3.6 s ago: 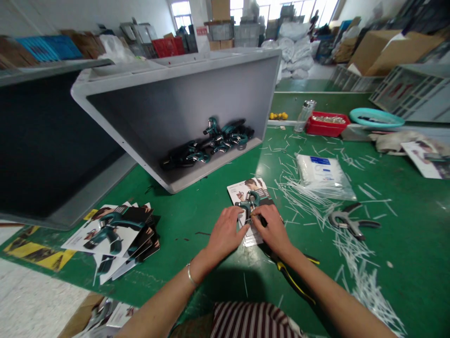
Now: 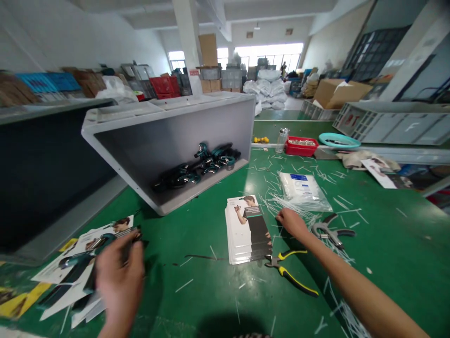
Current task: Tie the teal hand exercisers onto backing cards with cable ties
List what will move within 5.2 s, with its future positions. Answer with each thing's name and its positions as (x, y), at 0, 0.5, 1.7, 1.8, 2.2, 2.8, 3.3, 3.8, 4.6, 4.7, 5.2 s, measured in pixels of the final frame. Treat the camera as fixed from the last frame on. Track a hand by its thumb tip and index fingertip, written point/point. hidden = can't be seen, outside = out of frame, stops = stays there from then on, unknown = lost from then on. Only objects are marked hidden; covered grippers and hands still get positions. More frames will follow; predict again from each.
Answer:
printed backing card: (246, 221) (245, 217) (228, 237) (228, 238) (228, 240) (229, 242) (227, 243) (225, 243) (236, 235) (234, 230) (250, 231)
white cable tie: hidden (284, 216) (242, 233) (241, 230) (233, 230) (232, 232) (228, 239) (226, 238) hidden hidden hidden
white cable tie: hidden hidden hidden hidden hidden hidden hidden hidden (265, 198) (268, 196) (284, 195)
right hand: (278, 216)/(279, 219) (285, 214)/(286, 219) (237, 231)/(234, 232) (238, 231)/(235, 232) (231, 240)/(227, 232) (232, 234)/(230, 236) (230, 240)/(228, 242) (231, 239)/(229, 244) (266, 195)/(266, 198) (268, 194)/(268, 199) (284, 191)/(284, 193)

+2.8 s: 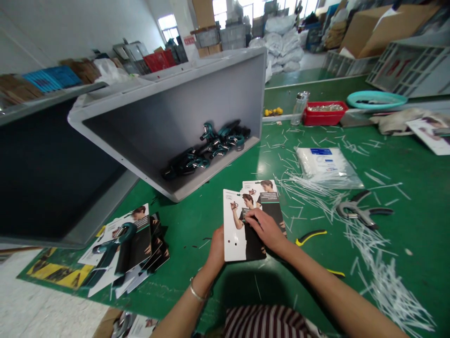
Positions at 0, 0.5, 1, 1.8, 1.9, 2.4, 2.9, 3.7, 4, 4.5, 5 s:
printed backing card: (244, 225) (243, 227) (241, 227) (251, 219) (248, 213) (266, 214) (266, 225) (273, 227) (269, 229) (264, 232) (262, 238)
white cable tie: hidden hidden hidden (281, 178) (285, 176) (305, 174) (262, 201) (260, 198) (253, 203) (249, 207) (241, 215)
left hand: (236, 233)/(236, 237) (235, 233)/(237, 234) (234, 225)/(231, 213) (234, 225)/(233, 216) (230, 218)/(229, 210) (243, 206)/(241, 200) (252, 208)/(251, 203) (246, 225)/(248, 226) (241, 231)/(248, 232) (246, 223)/(249, 220) (235, 216)/(240, 211)
right hand: (247, 218)/(245, 220) (246, 225)/(244, 227) (246, 224)/(245, 229) (282, 175)/(282, 178) (285, 174)/(285, 179) (305, 169)/(306, 171) (276, 202)/(270, 199) (262, 204)/(262, 204) (255, 207)/(256, 208) (251, 210)/(250, 210) (245, 224)/(245, 221)

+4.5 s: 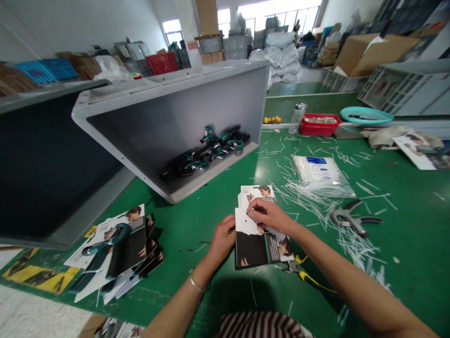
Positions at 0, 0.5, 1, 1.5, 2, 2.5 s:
printed backing card: (262, 237) (260, 243) (264, 230) (261, 228) (258, 225) (255, 210)
white cable tie: (248, 211) (240, 219) (238, 216) hidden hidden hidden
left hand: (245, 227)/(248, 225) (234, 220)/(239, 215) (236, 219)/(234, 215) (237, 226)/(233, 222) (241, 229)/(240, 224) (246, 228)/(240, 224)
right hand: (250, 214)/(249, 214) (244, 229)/(244, 225) (248, 225)/(245, 226) (282, 234)/(279, 227) (279, 225)/(274, 218) (272, 218)/(268, 213)

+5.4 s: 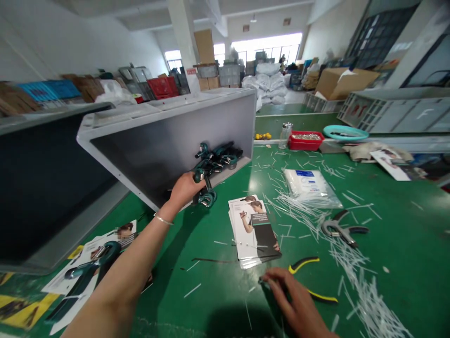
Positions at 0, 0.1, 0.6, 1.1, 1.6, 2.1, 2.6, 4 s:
teal hand exerciser: hidden (211, 183) (252, 215) (252, 223) stops
right hand: (273, 279)/(268, 272) (272, 249)/(272, 248) (256, 217)/(264, 218) (264, 233)/(259, 227) (257, 223)/(256, 226) (257, 227)/(257, 231) (256, 228)/(256, 231) (256, 226)/(254, 227)

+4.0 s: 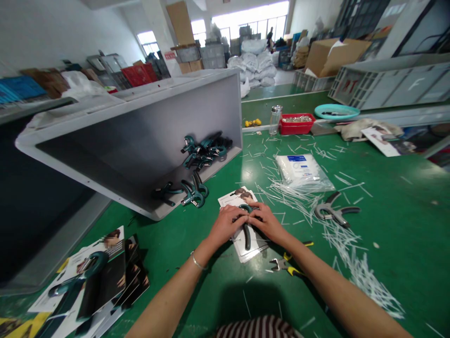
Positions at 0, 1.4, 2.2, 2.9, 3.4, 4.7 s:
left hand: (248, 218)/(249, 218) (235, 243)/(238, 239) (242, 237)/(245, 236) stops
right hand: (249, 219)/(248, 220) (246, 239)/(244, 242) (249, 235)/(248, 235) (250, 234)/(254, 237) (252, 234)/(255, 237) (254, 234)/(256, 238)

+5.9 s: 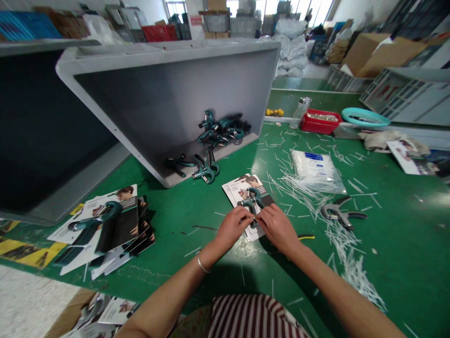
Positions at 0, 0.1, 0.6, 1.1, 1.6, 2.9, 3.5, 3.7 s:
yellow-handled cutting pliers: (293, 252) (293, 252) (293, 252) (293, 252) (293, 252) (279, 206) (270, 228) (265, 228)
printed backing card: (250, 208) (250, 208) (253, 209) (253, 209) (255, 207) (260, 201) (248, 187) (244, 185)
teal hand exerciser: (252, 201) (253, 201) (255, 201) (255, 200) (256, 199) (261, 195) (247, 184) (244, 182)
left hand: (253, 219)/(256, 220) (255, 220)/(257, 221) (256, 223)/(257, 223) (250, 221)/(250, 211) (252, 217)/(251, 206) (255, 201)/(250, 191) (245, 197)/(237, 188) (243, 199)/(232, 188)
right hand: (259, 217)/(259, 221) (260, 217)/(260, 221) (258, 223)/(260, 228) (263, 220)/(260, 223) (266, 222)/(262, 220) (283, 216)/(274, 199) (264, 238)/(261, 233) (261, 236)/(259, 230)

